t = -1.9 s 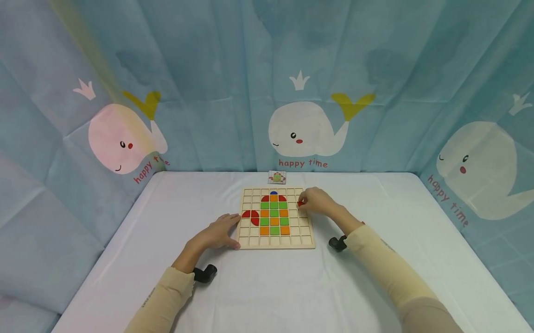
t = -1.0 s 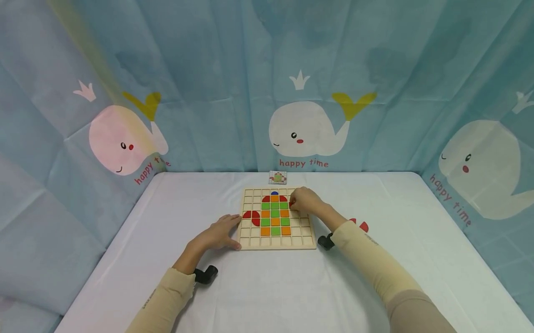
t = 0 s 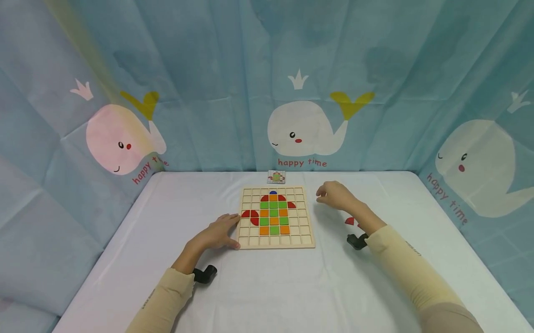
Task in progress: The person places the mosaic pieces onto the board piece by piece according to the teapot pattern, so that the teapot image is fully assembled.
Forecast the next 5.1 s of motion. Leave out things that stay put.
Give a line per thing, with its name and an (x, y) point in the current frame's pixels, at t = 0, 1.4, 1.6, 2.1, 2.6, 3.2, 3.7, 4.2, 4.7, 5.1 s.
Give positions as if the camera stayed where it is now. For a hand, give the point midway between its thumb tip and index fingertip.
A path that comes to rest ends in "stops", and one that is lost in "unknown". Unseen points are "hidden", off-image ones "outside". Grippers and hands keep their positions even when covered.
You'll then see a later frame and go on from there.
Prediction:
red quarter-circle mosaic piece: (350, 221) (348, 219) (347, 218) (347, 218) (346, 217) (344, 216) (331, 213) (312, 209) (302, 210) (301, 211)
right hand: (313, 199) (343, 222) (343, 223) (342, 222) (341, 222) (339, 221) (325, 216) (306, 212) (295, 215) (294, 215)

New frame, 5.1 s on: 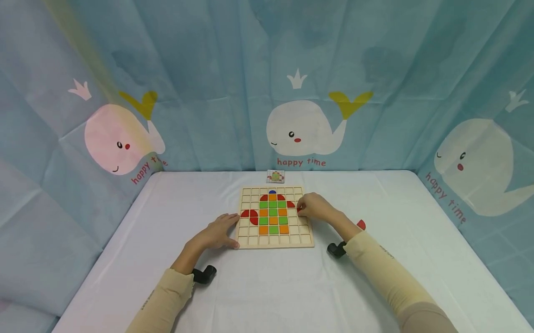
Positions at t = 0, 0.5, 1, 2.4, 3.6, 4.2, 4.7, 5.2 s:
red quarter-circle mosaic piece: (361, 225) (361, 225) (361, 225) (363, 226) (358, 222) (338, 219) (321, 218) (307, 218)
right hand: (293, 214) (306, 211) (334, 218) (358, 231) (351, 227) (331, 223) (315, 221) (300, 223)

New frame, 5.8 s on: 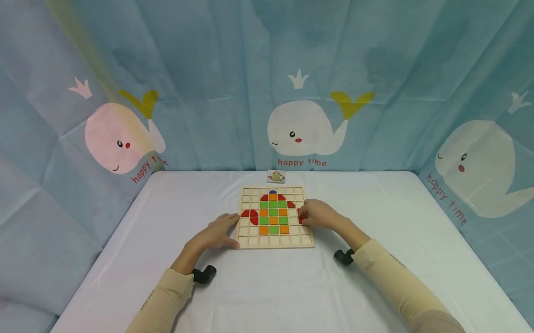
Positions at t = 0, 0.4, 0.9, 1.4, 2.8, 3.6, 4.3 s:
red quarter-circle mosaic piece: (352, 240) (352, 240) (352, 240) (352, 239) (352, 240) (332, 232) (314, 220)
right hand: (295, 223) (302, 220) (331, 229) (350, 240) (346, 246) (326, 237) (306, 225)

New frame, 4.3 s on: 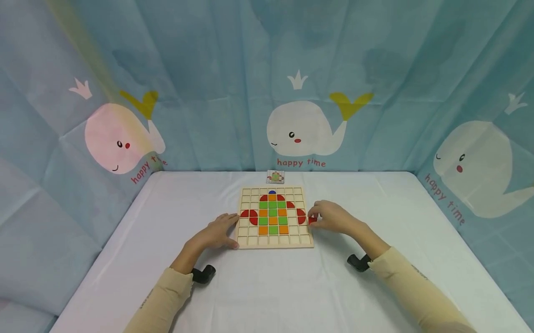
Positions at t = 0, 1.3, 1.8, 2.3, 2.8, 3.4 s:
red quarter-circle mosaic piece: (313, 220) (293, 228) stops
right hand: (305, 225) (285, 232) (294, 217) (289, 229) (287, 232) (293, 219)

